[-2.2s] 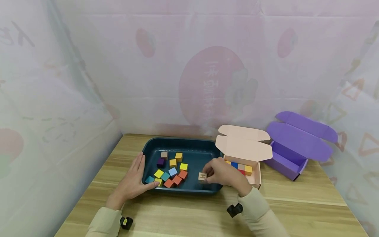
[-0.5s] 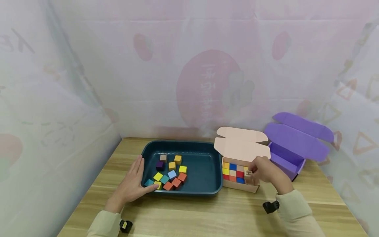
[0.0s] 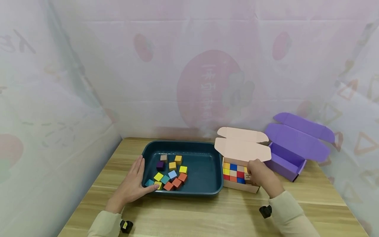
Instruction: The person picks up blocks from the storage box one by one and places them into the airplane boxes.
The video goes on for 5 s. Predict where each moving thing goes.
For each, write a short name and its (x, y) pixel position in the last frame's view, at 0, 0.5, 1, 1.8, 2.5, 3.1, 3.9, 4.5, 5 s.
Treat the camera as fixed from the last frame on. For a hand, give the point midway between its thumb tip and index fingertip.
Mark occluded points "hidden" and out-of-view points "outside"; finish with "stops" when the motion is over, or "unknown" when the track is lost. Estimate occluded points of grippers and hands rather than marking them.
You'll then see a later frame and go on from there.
red-orange block: (182, 178) (182, 178) (182, 178) (182, 178) (182, 178) (181, 176) (194, 174) (223, 171) (241, 172)
right hand: (247, 175) (244, 177) (232, 174) (192, 177) (179, 180) (176, 176) (189, 175) (218, 173) (235, 173)

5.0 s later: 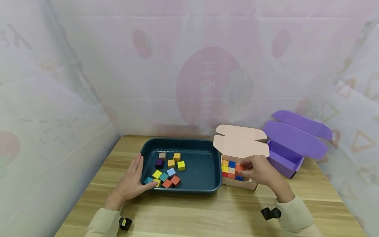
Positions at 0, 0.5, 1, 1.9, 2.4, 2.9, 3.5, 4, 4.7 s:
red-orange block: (239, 169) (248, 174) (247, 176) (246, 178) (245, 178) (240, 150) stops
pink cardboard box: (240, 161) (240, 161) (240, 161) (240, 161) (240, 161) (240, 161) (240, 162) (239, 159) (236, 147)
right hand: (233, 171) (243, 177) (243, 178) (243, 175) (244, 175) (245, 175) (242, 183) (242, 181) (239, 167)

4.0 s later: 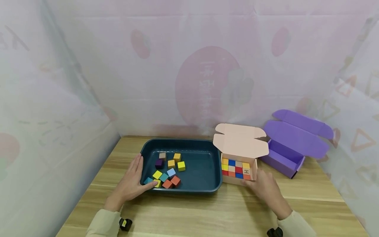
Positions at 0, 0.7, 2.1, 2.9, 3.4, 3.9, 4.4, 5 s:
pink cardboard box: (239, 159) (236, 147) (233, 137) stops
purple cardboard box: (290, 147) (290, 147) (290, 147) (290, 148) (289, 148) (288, 151) (287, 161) (277, 165)
right hand: (243, 181) (240, 167) (263, 157) (290, 170) (291, 166) (291, 171) (291, 183) (283, 188)

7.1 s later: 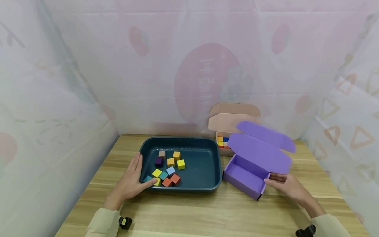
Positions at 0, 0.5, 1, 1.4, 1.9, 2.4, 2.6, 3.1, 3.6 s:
purple cardboard box: (253, 163) (256, 171) (255, 172) (253, 169) (250, 166) stops
right hand: (262, 177) (262, 187) (254, 183) (248, 177) (243, 177) (233, 201) (220, 199) (197, 169) (187, 152)

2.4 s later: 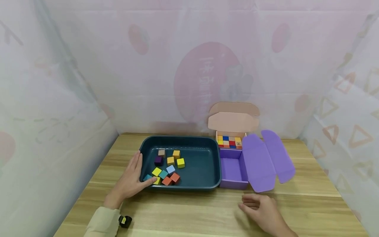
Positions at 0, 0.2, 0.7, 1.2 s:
right hand: (233, 200) (220, 198) (197, 168) (187, 151)

